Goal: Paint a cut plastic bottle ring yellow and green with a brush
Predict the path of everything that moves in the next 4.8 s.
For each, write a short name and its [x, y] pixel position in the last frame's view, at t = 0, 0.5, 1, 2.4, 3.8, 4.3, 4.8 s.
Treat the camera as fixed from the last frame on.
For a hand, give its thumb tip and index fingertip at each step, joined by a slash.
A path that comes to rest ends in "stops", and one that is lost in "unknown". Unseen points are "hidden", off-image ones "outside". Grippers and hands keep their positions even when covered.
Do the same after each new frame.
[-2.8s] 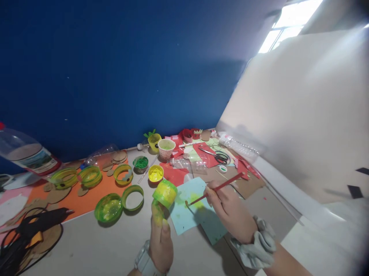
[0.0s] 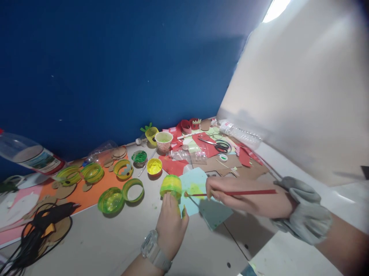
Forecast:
red-handled paintbrush: [229, 193] [222, 179] hidden [209, 172] [207, 213] [214, 181] [176, 167]
right hand: [217, 191]/[221, 201] [216, 182]/[215, 191] unknown

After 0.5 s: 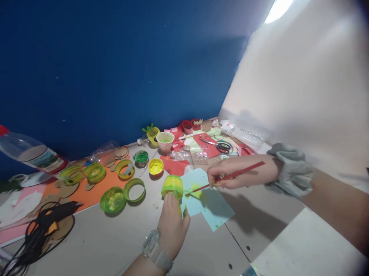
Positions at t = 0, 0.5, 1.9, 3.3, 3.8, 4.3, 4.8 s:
yellow and green painted plastic bottle ring: [172, 187] [173, 187] [172, 187] [170, 187] [170, 187] [167, 186] [165, 186]
red-handled paintbrush: [224, 179] hidden [210, 172] [209, 213] [216, 181] [178, 167] [193, 208]

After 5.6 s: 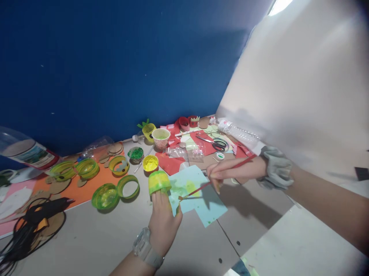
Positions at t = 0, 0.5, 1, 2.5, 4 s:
red-handled paintbrush: [216, 178] [284, 175] [225, 173] [239, 190] [231, 180]
left hand: [174, 202]/[171, 196] [176, 202]/[166, 188] [171, 204]/[157, 185] [177, 199]/[166, 190] [175, 198]/[165, 186]
right hand: [211, 178]/[218, 195] [269, 172]/[255, 168] [242, 151]/[235, 171] [228, 188]/[230, 202] [223, 176]/[224, 191]

